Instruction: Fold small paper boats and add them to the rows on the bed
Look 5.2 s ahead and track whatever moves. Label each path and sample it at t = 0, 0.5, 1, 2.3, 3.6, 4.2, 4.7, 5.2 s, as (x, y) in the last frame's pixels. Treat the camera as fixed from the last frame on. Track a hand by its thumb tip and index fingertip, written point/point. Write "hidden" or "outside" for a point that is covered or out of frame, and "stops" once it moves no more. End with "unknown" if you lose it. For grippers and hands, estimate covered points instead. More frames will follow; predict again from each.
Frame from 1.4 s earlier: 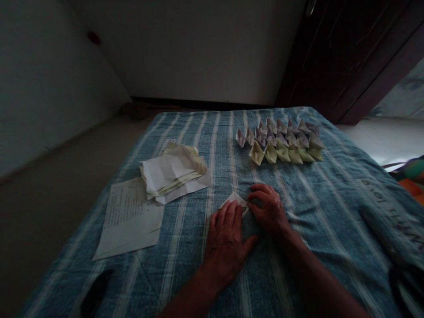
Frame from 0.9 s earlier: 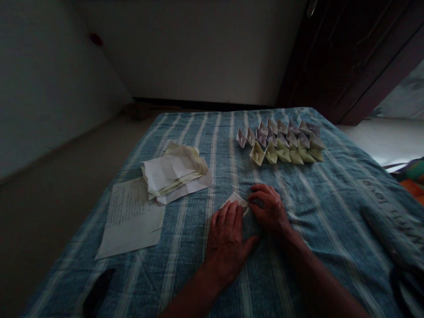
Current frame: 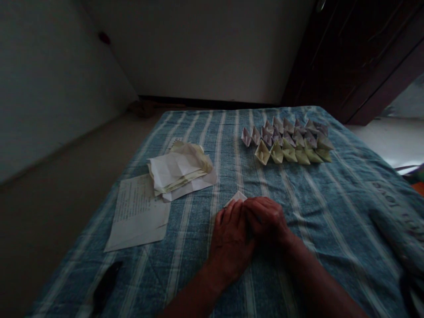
left hand: (255, 233)/(249, 206) (250, 236)/(241, 208) (246, 235)/(236, 208) (242, 232)/(228, 207) (236, 227)/(228, 205) (238, 225)/(232, 204) stops
right hand: (248, 208)/(243, 216) (247, 209)/(243, 215) (241, 211)/(240, 216) (240, 211)/(240, 216) (239, 212)/(241, 216) (241, 211)/(241, 216) (242, 211)/(242, 217) (246, 209)/(246, 216)

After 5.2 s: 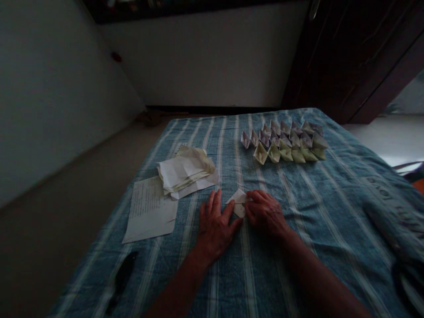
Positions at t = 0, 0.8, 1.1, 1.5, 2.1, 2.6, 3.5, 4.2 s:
right hand: (246, 205)/(246, 212) (248, 205)/(248, 212) (250, 205)/(250, 212) (254, 205)/(252, 210) (256, 204)/(255, 211) (257, 204)/(256, 212) (242, 211)/(237, 202) (242, 209)/(240, 204)

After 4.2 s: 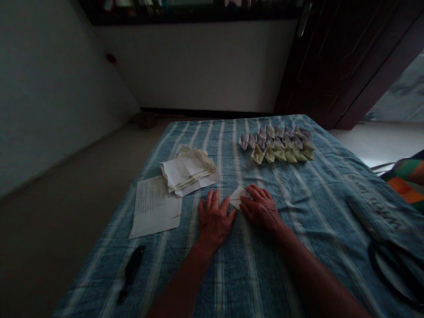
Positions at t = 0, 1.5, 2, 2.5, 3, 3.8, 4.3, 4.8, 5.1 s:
left hand: (233, 210)/(229, 198) (241, 211)/(239, 199) (242, 211)/(238, 199) (241, 212)/(239, 199) (243, 213)/(239, 201) (239, 205)/(238, 198) (236, 205)/(236, 188) (235, 201)/(225, 185) (228, 196)/(220, 185)
right hand: (242, 205)/(239, 200) (250, 202)/(247, 201) (254, 199)/(253, 203) (244, 207)/(238, 200) (248, 204)/(245, 201) (249, 199)/(250, 202) (247, 200)/(249, 202) (248, 199)/(248, 198) (243, 204)/(244, 196)

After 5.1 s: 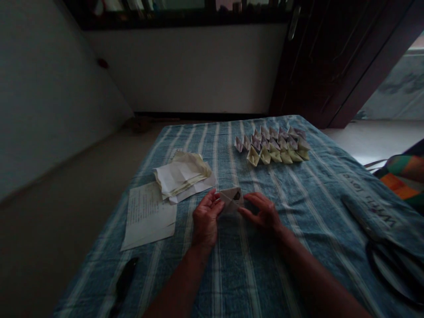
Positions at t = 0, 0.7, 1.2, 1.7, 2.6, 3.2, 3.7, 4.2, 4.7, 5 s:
small folded white paper: (231, 199) (240, 202) stops
left hand: (224, 201)/(217, 190) (236, 208)/(230, 202) (234, 212)/(239, 201) (230, 214)/(239, 211) (234, 211)/(237, 212) (231, 208)/(235, 205) (231, 208)/(233, 202) (230, 210)/(234, 202) stops
right hand: (240, 209)/(241, 200) (239, 207)/(245, 215) (248, 201)/(246, 208) (247, 205)/(243, 211) (246, 209)/(245, 210) (245, 203)/(248, 208) stops

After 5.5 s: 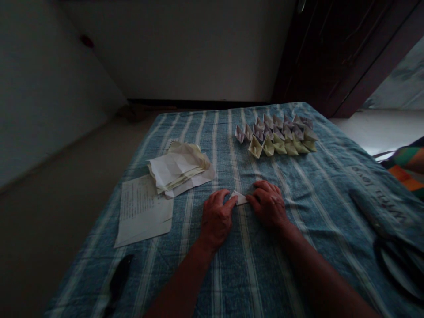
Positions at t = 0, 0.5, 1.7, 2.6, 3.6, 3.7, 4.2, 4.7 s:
left hand: (231, 204)/(238, 197) (230, 203)/(238, 196) (232, 202)/(238, 195) (223, 204)/(224, 206) (226, 206)/(231, 202) (232, 212)/(237, 203) (242, 225)/(238, 205) (243, 226)/(237, 205)
right hand: (249, 195)/(251, 202) (250, 194)/(253, 200) (239, 208)/(236, 212) stops

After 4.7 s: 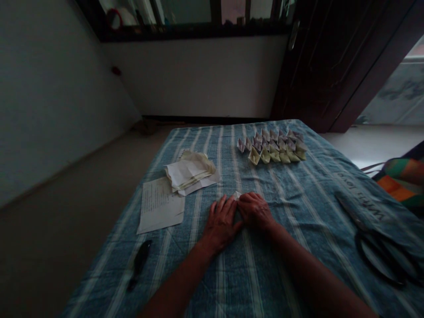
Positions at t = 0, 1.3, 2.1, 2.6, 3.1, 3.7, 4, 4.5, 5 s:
right hand: (239, 205)/(240, 210) (239, 207)/(239, 209) (241, 206)/(240, 210) (243, 206)/(243, 211) (245, 205)/(245, 211) (247, 204)/(248, 211) (250, 203)/(250, 210) (251, 202)/(251, 209) (245, 206)/(244, 211)

